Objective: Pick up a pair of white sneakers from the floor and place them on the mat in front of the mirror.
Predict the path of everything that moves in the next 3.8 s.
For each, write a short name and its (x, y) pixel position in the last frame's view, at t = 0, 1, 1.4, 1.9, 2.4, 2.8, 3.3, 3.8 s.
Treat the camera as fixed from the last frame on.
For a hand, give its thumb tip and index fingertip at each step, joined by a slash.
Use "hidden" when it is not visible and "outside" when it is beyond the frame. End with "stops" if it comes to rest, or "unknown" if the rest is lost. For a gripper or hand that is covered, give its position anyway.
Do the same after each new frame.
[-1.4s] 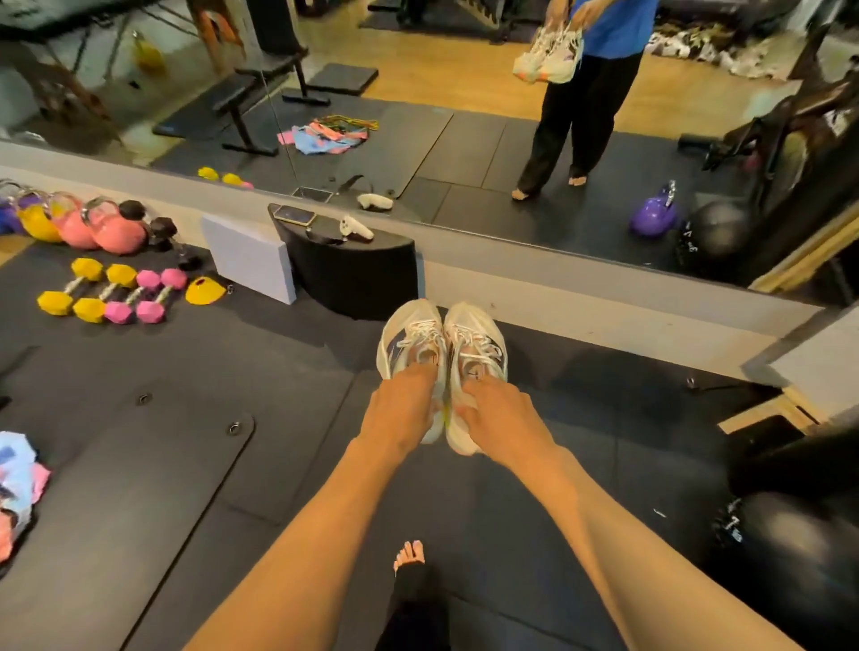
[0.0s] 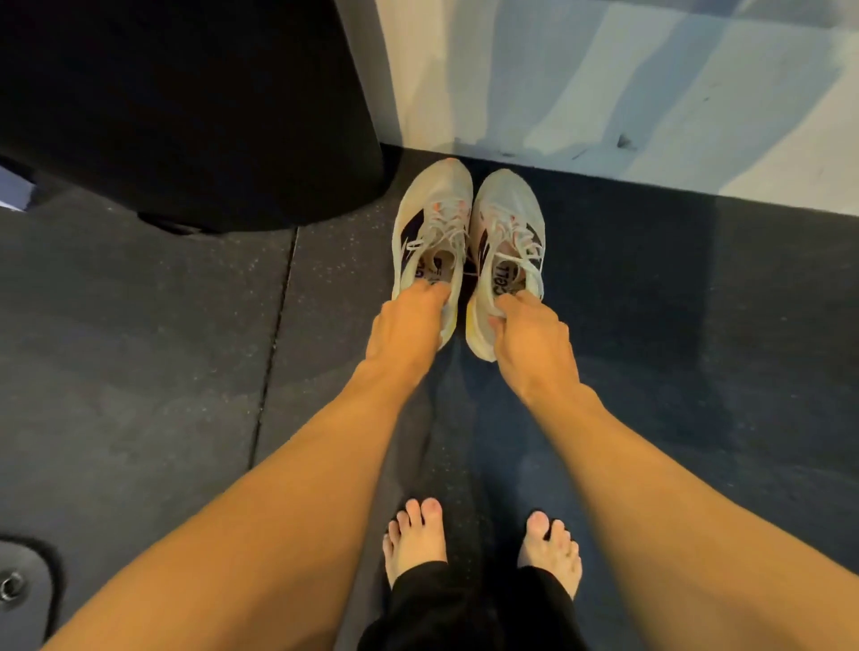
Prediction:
white and orange New Balance sneaker: (432, 242) (430, 203) (434, 241) (434, 241) hidden hidden hidden hidden
white and orange New Balance sneaker: (506, 252) (509, 221) (679, 191) (679, 191) hidden hidden hidden hidden
left hand: (420, 324)/(436, 313) (450, 269)/(448, 253) unknown
right hand: (501, 317)/(504, 325) (492, 283)/(478, 264) unknown

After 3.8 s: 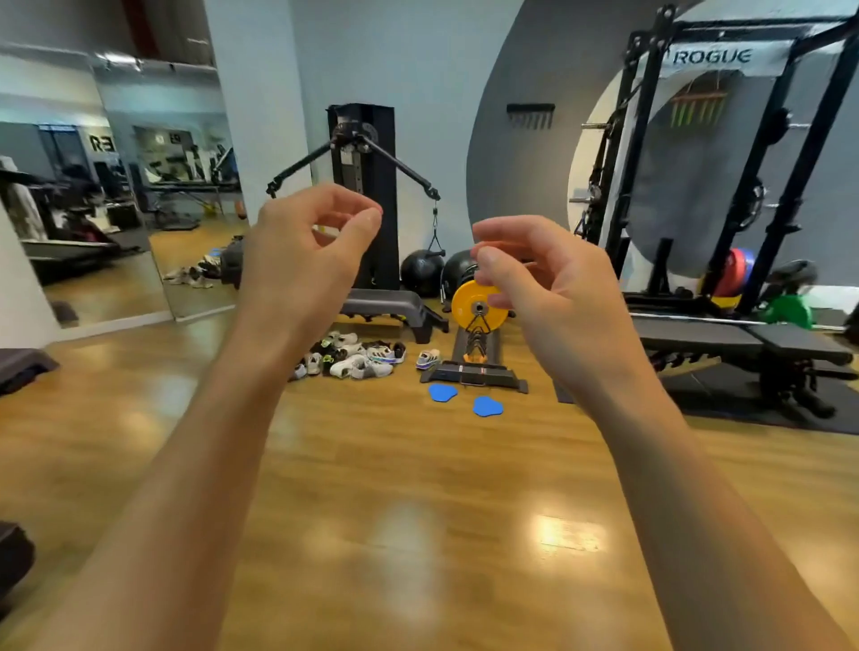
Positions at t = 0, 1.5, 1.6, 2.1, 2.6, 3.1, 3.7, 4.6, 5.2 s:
white sneaker with lavender heel: (215, 380) (215, 380) (215, 380) (215, 380) (215, 380) (215, 380) (215, 380) (216, 368) (171, 266)
white sneaker with lavender heel and loose lace: (245, 388) (245, 388) (245, 388) (245, 388) (245, 388) (245, 388) (245, 388) (237, 367) (196, 273)
left hand: (377, 204)/(386, 205) (251, 225)/(253, 226) (246, 227)/(248, 228) (208, 232)/(210, 234) (207, 245)/(209, 246) (207, 300)/(209, 300) (225, 367)/(224, 367) (213, 364)/(215, 365) (183, 264)/(181, 266)
right hand: (485, 247)/(472, 227) (276, 226)/(272, 224) (271, 227)/(267, 226) (226, 232)/(224, 231) (217, 245)/(216, 244) (224, 304)/(221, 303) (240, 373)/(240, 373) (238, 358)/(239, 359) (191, 265)/(192, 265)

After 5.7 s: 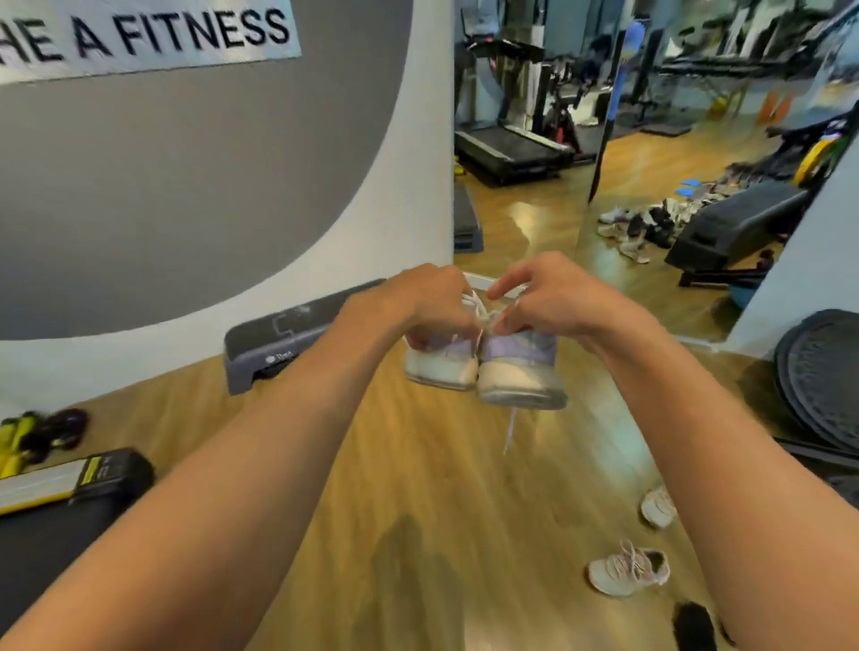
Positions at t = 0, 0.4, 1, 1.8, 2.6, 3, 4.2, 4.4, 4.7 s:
white sneaker with lavender heel: (443, 352) (214, 477) hidden hidden hidden hidden hidden hidden hidden
white sneaker with lavender heel and loose lace: (519, 362) (339, 422) hidden hidden hidden hidden hidden hidden hidden
left hand: (478, 337)/(464, 330) (275, 425)/(222, 406) unknown
right hand: (493, 333)/(482, 301) (257, 421)/(239, 368) unknown

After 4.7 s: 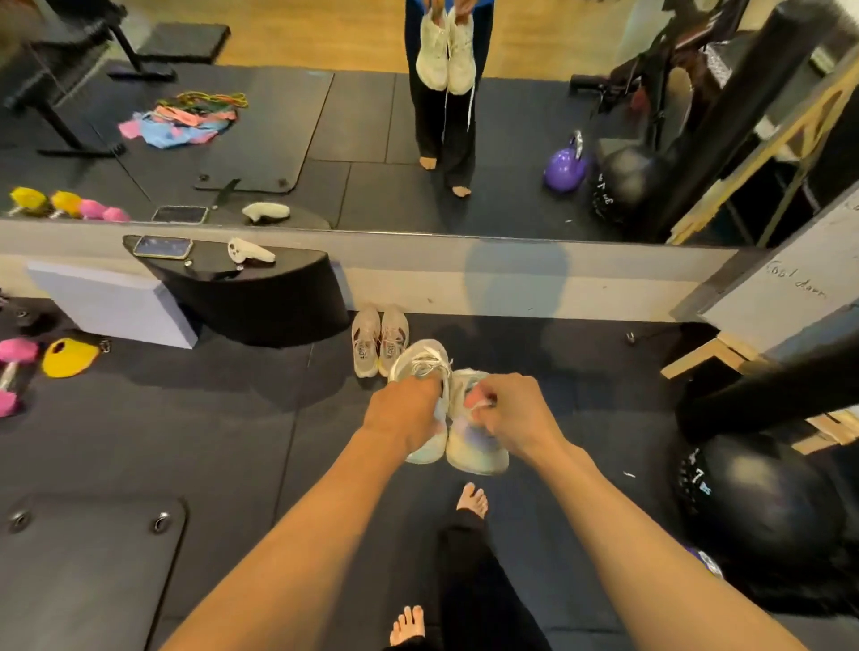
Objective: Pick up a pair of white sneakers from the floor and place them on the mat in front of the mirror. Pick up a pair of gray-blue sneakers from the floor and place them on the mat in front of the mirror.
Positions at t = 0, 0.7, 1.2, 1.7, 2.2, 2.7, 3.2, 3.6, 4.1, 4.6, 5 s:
white sneaker with lavender heel: (420, 392) (428, 314) (425, 336) (422, 340) (423, 339) (432, 327) (432, 327) hidden hidden hidden hidden
white sneaker with lavender heel and loose lace: (475, 421) (455, 326) (445, 341) (445, 347) (445, 342) (448, 332) (448, 332) (448, 332) hidden hidden hidden
left hand: (442, 412)/(436, 384) (431, 342)/(430, 332) (430, 355)/(429, 349) (425, 361)/(426, 353) (426, 359)/(427, 350) (443, 301)/(440, 298) (611, 9)/(608, 6) outside unknown
right hand: (479, 411)/(467, 411) (450, 336)/(444, 335) (441, 351)/(440, 347) (443, 369)/(441, 364) (447, 364)/(445, 357) (448, 304)/(448, 296) (655, 38)/(656, 25) unknown

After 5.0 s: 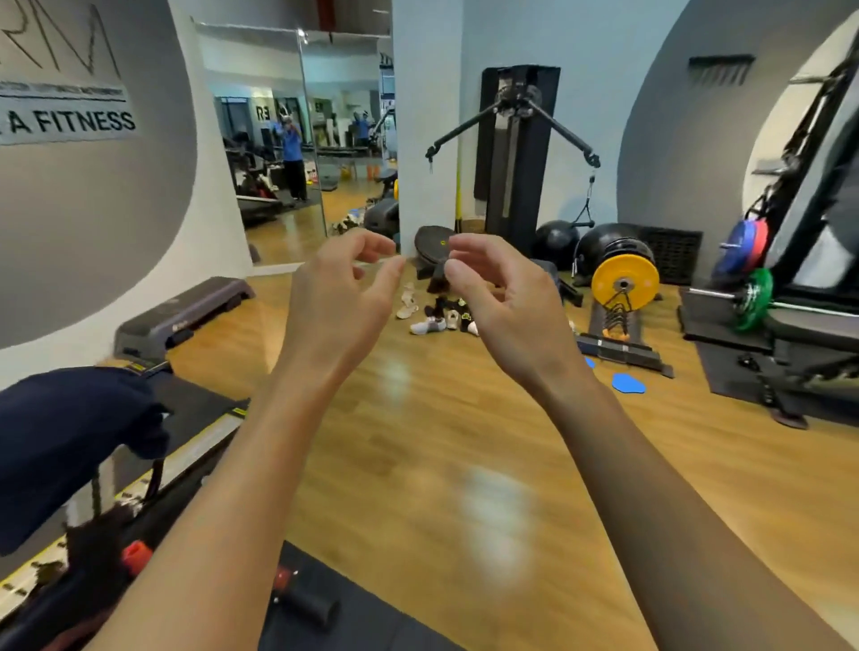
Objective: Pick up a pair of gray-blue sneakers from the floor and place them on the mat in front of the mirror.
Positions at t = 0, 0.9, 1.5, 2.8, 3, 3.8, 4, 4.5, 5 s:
gray-blue striped sneaker: hidden (516, 317) (516, 317) (516, 317) (516, 317) (516, 317) (516, 317) (516, 316) (531, 292)
gray-blue striped sneaker: (564, 330) (564, 330) (564, 330) (564, 330) (564, 330) (564, 330) (564, 330) (563, 332) (552, 304)
left hand: (401, 250)/(401, 244) (457, 197)/(458, 197) (478, 197)/(479, 198) (512, 235)/(512, 237) (519, 242)/(519, 244) (536, 302)/(536, 304) (534, 314)/(531, 314) (529, 320)/(524, 315) (536, 296)/(533, 296)
right hand: (451, 257)/(447, 234) (497, 196)/(497, 192) (507, 199)/(508, 198) (529, 242)/(531, 243) (533, 248)/(534, 249) (548, 306)/(551, 308) (548, 319)/(553, 319) (553, 330)/(558, 329) (545, 301)/(548, 300)

